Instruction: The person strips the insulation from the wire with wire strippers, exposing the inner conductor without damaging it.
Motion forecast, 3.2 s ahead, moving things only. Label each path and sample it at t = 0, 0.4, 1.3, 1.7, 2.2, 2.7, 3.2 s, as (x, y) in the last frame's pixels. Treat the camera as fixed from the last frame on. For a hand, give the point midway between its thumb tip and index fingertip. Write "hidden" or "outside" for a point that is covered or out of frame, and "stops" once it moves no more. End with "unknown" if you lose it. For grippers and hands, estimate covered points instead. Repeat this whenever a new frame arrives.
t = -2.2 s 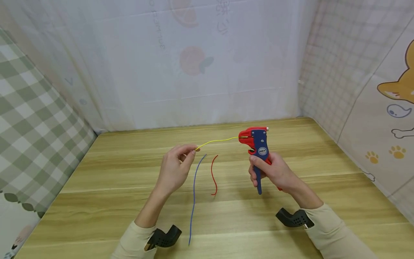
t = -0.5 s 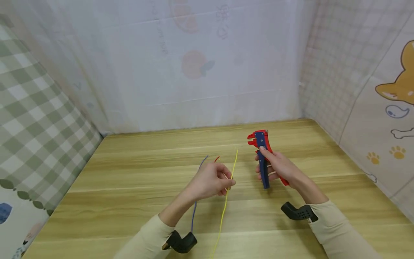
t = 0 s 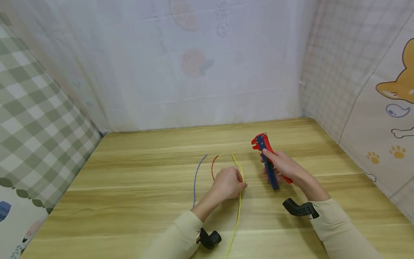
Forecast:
red and blue wire stripper: (268, 157) (269, 158) (268, 158) (269, 157) (266, 155) (255, 150) (251, 157)
short red wire: (213, 175) (213, 175) (213, 175) (213, 177) (213, 174) (201, 159) (198, 151)
left hand: (248, 187) (247, 190) (228, 170) (213, 168) (215, 163) (216, 147) (216, 152)
right hand: (266, 155) (268, 158) (270, 162) (270, 160) (266, 158) (255, 158) (246, 167)

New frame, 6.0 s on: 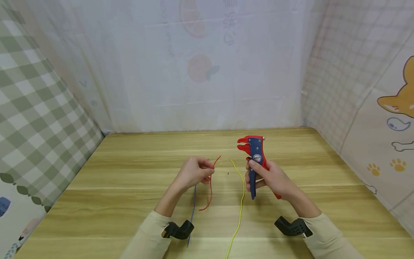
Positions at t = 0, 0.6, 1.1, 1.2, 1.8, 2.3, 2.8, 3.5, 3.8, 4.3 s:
blue wire: (195, 201) (195, 201) (195, 201) (195, 201) (195, 201) (195, 201) (195, 202) (182, 194) (190, 156) (202, 151)
left hand: (218, 173) (220, 173) (218, 174) (217, 174) (217, 175) (212, 171) (199, 178) (194, 172) (192, 159) (205, 153)

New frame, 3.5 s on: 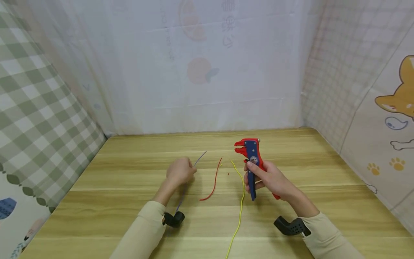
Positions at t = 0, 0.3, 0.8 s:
blue wire: (183, 194) (190, 157) (201, 152)
left hand: (194, 173) (192, 160) (204, 154)

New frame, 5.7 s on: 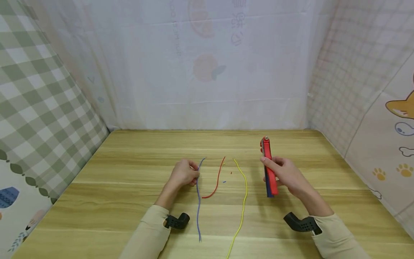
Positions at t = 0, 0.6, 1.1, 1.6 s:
red and blue wire stripper: (268, 163) (271, 172) (268, 173) (266, 173)
left hand: (202, 174) (201, 164) (201, 162) (204, 161)
right hand: (267, 162) (274, 174) (272, 178) (270, 179)

